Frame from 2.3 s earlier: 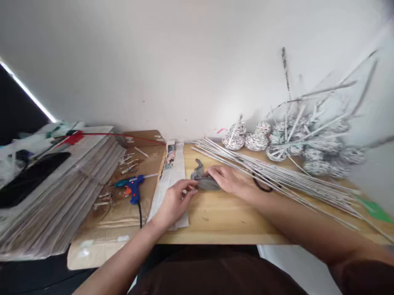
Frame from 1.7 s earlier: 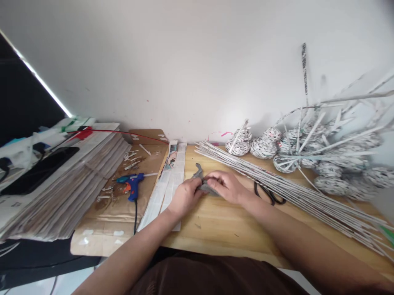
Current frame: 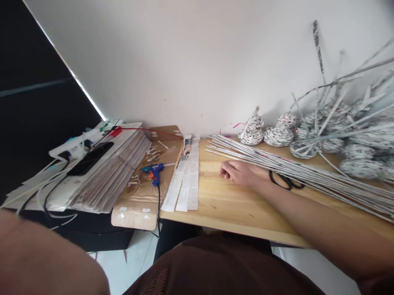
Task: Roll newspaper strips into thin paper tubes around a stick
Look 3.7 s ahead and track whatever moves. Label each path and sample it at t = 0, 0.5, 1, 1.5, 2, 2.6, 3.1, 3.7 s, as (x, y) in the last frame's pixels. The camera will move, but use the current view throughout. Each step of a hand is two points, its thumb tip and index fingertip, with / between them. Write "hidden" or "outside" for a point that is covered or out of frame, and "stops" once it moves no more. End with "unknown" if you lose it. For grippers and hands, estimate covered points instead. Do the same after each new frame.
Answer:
gray cloth rag: hidden hidden (171, 151) (170, 128) (210, 167) (214, 156) (218, 158) (225, 160)
long newspaper strip: (193, 175) (193, 175) (193, 175) (193, 175) (193, 175) (191, 171) (189, 171) (202, 174)
right hand: (221, 162)/(221, 174) (220, 165)/(221, 175) (220, 165)/(221, 174) (220, 165)/(221, 174) (227, 157)/(225, 158) (222, 167)/(217, 163) (220, 168)/(225, 159) (212, 187)/(208, 185)

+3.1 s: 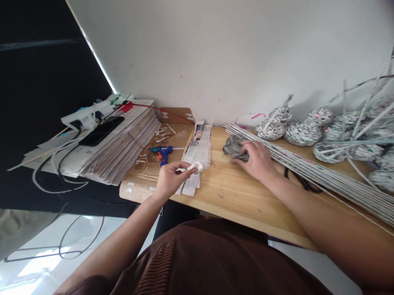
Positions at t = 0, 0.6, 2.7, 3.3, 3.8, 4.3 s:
gray cloth rag: (235, 148) (250, 151) (250, 151) (250, 151) (250, 151) (237, 148)
long newspaper strip: (201, 157) (215, 163) (203, 189) (216, 179) (212, 189) (211, 180)
left hand: (195, 170)/(192, 170) (200, 176)/(201, 175) unknown
right hand: (232, 159)/(239, 151) (224, 177)/(219, 175) (228, 170)/(219, 168) (230, 172)/(219, 164) (231, 171)/(218, 166) (236, 159)/(234, 157)

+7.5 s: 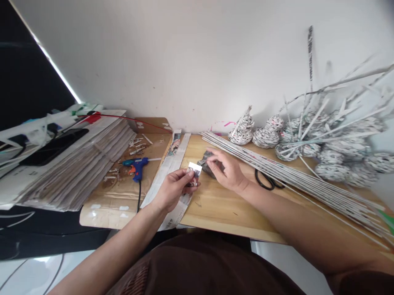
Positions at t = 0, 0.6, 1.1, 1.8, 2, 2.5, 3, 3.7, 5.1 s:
left hand: (195, 173)/(196, 177) (196, 175)/(197, 178) (195, 174)/(196, 180) (198, 178)/(197, 182) (197, 179)/(197, 184) (199, 180)/(199, 185) stops
right hand: (209, 163)/(205, 150) (204, 170)/(199, 171) (198, 176)/(197, 183) (198, 176)/(194, 180) (198, 174)/(195, 179) (199, 172)/(198, 179) (200, 170)/(202, 178) (199, 173)/(196, 176) (199, 173)/(196, 178)

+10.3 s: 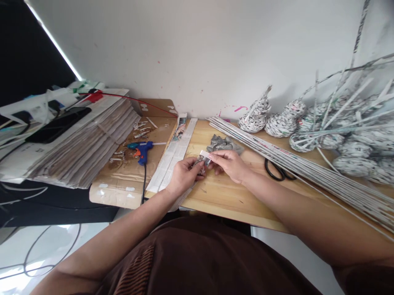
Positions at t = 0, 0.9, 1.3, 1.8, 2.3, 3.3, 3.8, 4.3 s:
gray cloth rag: (224, 145) (224, 145) (224, 145) (224, 145) (220, 144) (218, 162) (216, 152) (223, 148)
right hand: (208, 156)/(206, 160) (209, 154)/(210, 159) (208, 155)/(207, 159) (208, 154)/(211, 160) (214, 149)/(216, 156) (214, 150)/(211, 151) (228, 142)/(214, 139) (207, 159)/(202, 161)

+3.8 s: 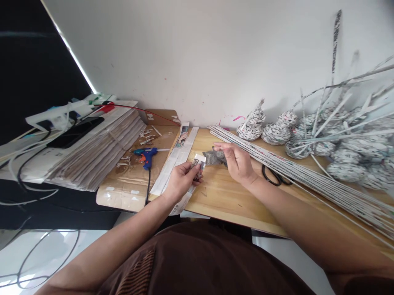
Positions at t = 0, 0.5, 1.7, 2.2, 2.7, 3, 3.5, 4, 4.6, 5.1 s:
gray cloth rag: (215, 157) (222, 154) stops
long newspaper strip: (198, 166) (199, 166) (201, 168) (203, 168) (205, 168) (206, 166) (201, 167) stops
left hand: (203, 165)/(201, 173) (203, 167)/(201, 175) (205, 168)/(203, 175) (207, 172)/(206, 175) (212, 176)/(207, 175) (214, 169)/(211, 174) (210, 168)/(208, 172) (212, 171)/(209, 174) (215, 173)/(212, 177) (211, 172)/(209, 175)
right hand: (225, 149)/(213, 145) (207, 163)/(203, 166) (207, 161)/(208, 169) (206, 161)/(209, 167) (206, 161)/(212, 167) (208, 158)/(216, 167) (206, 163)/(205, 168) (206, 164)/(208, 167) (206, 165)/(212, 169) (205, 165)/(208, 170)

